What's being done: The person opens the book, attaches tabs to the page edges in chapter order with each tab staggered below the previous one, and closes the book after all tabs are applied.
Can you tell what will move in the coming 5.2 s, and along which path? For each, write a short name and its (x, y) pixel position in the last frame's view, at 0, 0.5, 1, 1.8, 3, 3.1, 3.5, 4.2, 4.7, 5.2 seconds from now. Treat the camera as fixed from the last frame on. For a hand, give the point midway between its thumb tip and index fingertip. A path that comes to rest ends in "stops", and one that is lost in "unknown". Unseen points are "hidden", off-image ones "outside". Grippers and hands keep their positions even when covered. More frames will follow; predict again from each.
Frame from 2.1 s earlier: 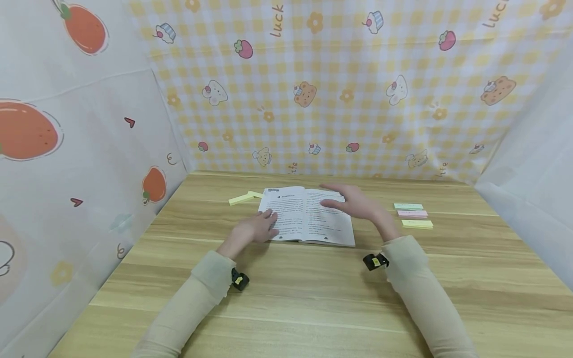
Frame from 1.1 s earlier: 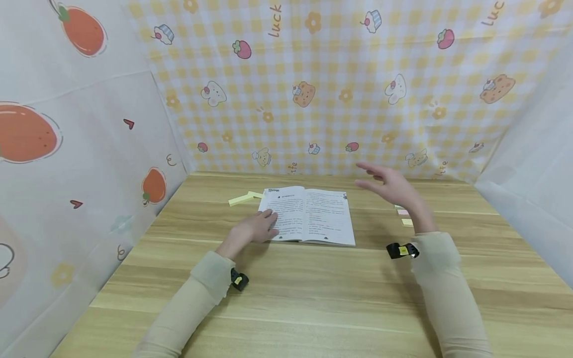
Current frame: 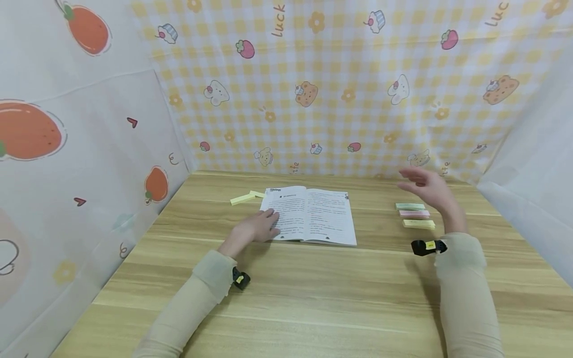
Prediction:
green sticky tab pad: (410, 206) (410, 206) (410, 206) (409, 205) (412, 205) (412, 205) (413, 204) (413, 196) (412, 188) (408, 176)
right hand: (398, 178) (407, 188) (408, 197) (409, 205) (416, 208) (417, 208) (417, 207) (418, 200) (417, 190) (413, 178)

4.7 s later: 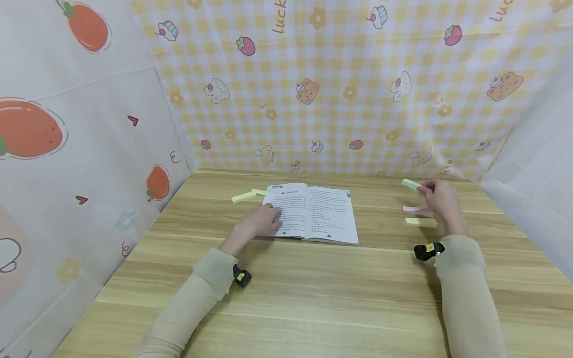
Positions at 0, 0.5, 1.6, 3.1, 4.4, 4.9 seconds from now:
green sticky tab pad: (415, 186) (410, 175) (390, 163) (332, 182) (313, 196) (312, 198)
left hand: (278, 218) (278, 216) (286, 195) (305, 186) (309, 200) (308, 202)
right hand: (419, 188) (415, 176) (394, 165) (338, 184) (320, 196) (319, 196)

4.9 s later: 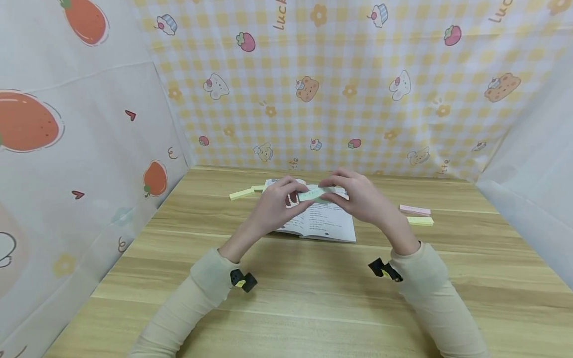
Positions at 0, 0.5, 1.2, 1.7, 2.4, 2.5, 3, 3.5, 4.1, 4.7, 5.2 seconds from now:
green sticky tab pad: (312, 196) (308, 195) (300, 183) (286, 175) (272, 174) (269, 174) (254, 175) (247, 185) (242, 193) (240, 200) (239, 201)
single green sticky tab: hidden (315, 191) (325, 184) (325, 182) stops
left hand: (307, 200) (305, 198) (295, 186) (279, 178) (265, 177) (262, 176) (248, 176) (240, 184) (234, 193) (231, 201) (230, 205)
right hand: (318, 194) (320, 192) (327, 186) (329, 184) stops

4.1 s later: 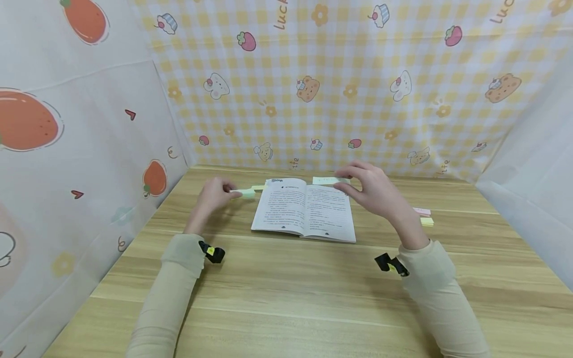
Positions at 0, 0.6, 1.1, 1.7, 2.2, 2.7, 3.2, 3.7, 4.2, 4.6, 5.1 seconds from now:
single green sticky tab: (329, 180) (328, 181) (328, 180) (330, 180) (331, 180) (334, 179) (339, 177) (342, 176) (346, 179) (349, 184) (352, 188)
left hand: (234, 193) (231, 201) (230, 205) (229, 206) (230, 200) (239, 180) (249, 177) (264, 180) (275, 181) (283, 183) (304, 189)
right hand: (333, 183) (332, 183) (332, 184) (333, 183) (334, 182) (337, 180) (343, 179) (346, 179) (350, 181) (352, 185) (354, 188)

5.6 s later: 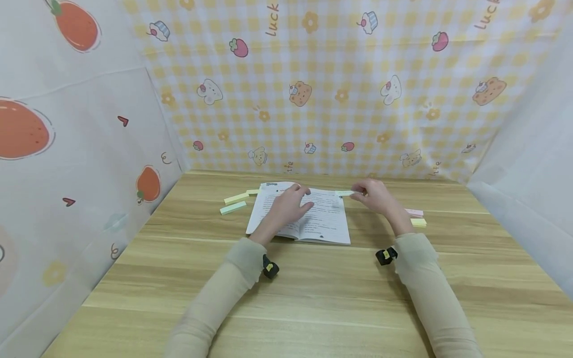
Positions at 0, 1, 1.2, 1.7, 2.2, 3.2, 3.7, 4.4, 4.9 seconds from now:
single green sticky tab: (346, 193) (348, 201) (348, 201) (348, 203) (347, 204) (349, 205) (348, 205) hidden hidden
left hand: (309, 199) (325, 209) (329, 209) (333, 209) (334, 211) (338, 213) stops
right hand: (349, 194) (351, 202) (351, 203) (352, 203) (350, 204) (351, 205) (348, 201) (344, 210) (345, 210)

